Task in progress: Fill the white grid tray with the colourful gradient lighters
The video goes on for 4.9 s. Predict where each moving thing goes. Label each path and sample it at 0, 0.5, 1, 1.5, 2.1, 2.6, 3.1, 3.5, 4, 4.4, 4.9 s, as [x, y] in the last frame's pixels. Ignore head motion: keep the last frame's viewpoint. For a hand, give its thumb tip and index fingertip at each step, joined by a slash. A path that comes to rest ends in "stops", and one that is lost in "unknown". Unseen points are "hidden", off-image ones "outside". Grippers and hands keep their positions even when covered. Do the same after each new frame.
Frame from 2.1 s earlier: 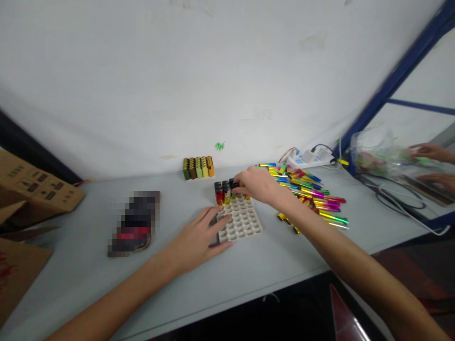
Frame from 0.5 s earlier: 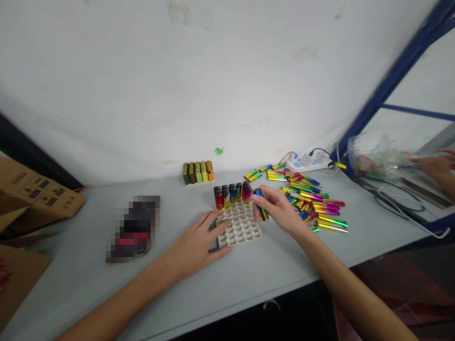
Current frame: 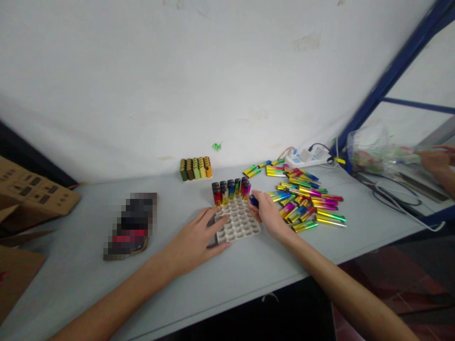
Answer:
blue-yellow gradient lighter: [255, 202] [255, 197] [241, 189] [236, 193] [234, 193] stops
blue-yellow gradient lighter: hidden hidden hidden hidden hidden hidden [276, 185] [271, 185] [257, 198] [252, 202] [248, 193]
right hand: [250, 189]/[257, 207] [255, 184]/[247, 202] [234, 188]/[240, 188] [234, 193]/[242, 200] [231, 193]/[235, 191] [295, 194]/[289, 189] [287, 184]/[284, 181] [279, 170]/[273, 174] [251, 182]/[256, 206] [245, 193]/[256, 209] [249, 194]/[244, 194]

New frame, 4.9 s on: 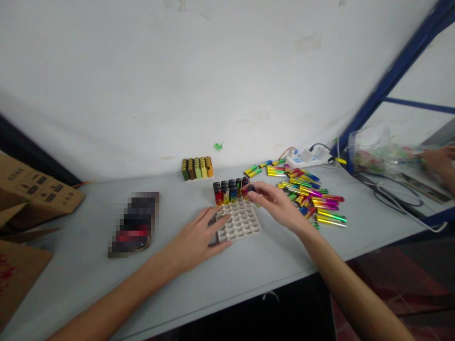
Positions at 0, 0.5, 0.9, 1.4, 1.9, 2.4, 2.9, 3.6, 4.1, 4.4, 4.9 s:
blue-yellow gradient lighter: [249, 192] [239, 197] [236, 197] stops
silver-gold gradient lighter: hidden hidden hidden [294, 186] [284, 183] [263, 190] [256, 193] [249, 197] [247, 197] [233, 197] [227, 199]
right hand: [250, 194]/[245, 194] [234, 196]/[238, 201] [233, 197]/[243, 205] [286, 190]/[284, 189] [283, 189]/[285, 185] [264, 179]/[258, 190] [252, 189]/[259, 195] [243, 195]/[255, 209] [244, 194]/[241, 199] [231, 197]/[230, 196] [229, 200]/[228, 199]

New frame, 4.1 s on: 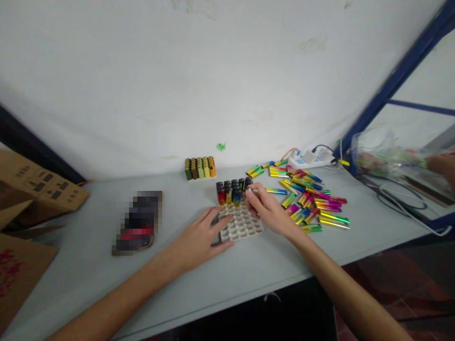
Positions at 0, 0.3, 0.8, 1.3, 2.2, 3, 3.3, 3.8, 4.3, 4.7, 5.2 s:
silver-gold gradient lighter: [250, 197] [236, 197] [230, 199] [229, 197] [229, 197] [229, 197] [229, 197] [229, 197] hidden hidden hidden
silver-gold gradient lighter: hidden hidden hidden [288, 176] [265, 201] [252, 200] [248, 205] [235, 201] [232, 201] [230, 201] [226, 182]
right hand: [247, 194]/[244, 199] [234, 197]/[233, 196] [232, 200]/[231, 199] [286, 183]/[286, 186] [258, 193]/[258, 202] [247, 197]/[254, 208] [240, 199]/[241, 199] [235, 202]/[238, 204] [232, 201]/[239, 205] [231, 203]/[237, 205] [275, 192]/[272, 190]

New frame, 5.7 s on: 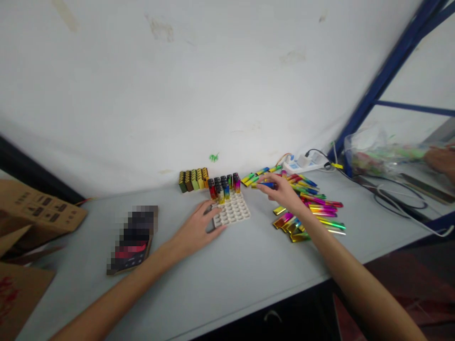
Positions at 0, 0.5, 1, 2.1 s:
blue-yellow gradient lighter: [264, 185] [249, 193] [246, 202] [228, 191]
right hand: [257, 185]/[257, 183] [243, 187]/[247, 199] [245, 193]/[250, 206] [231, 194]/[234, 195]

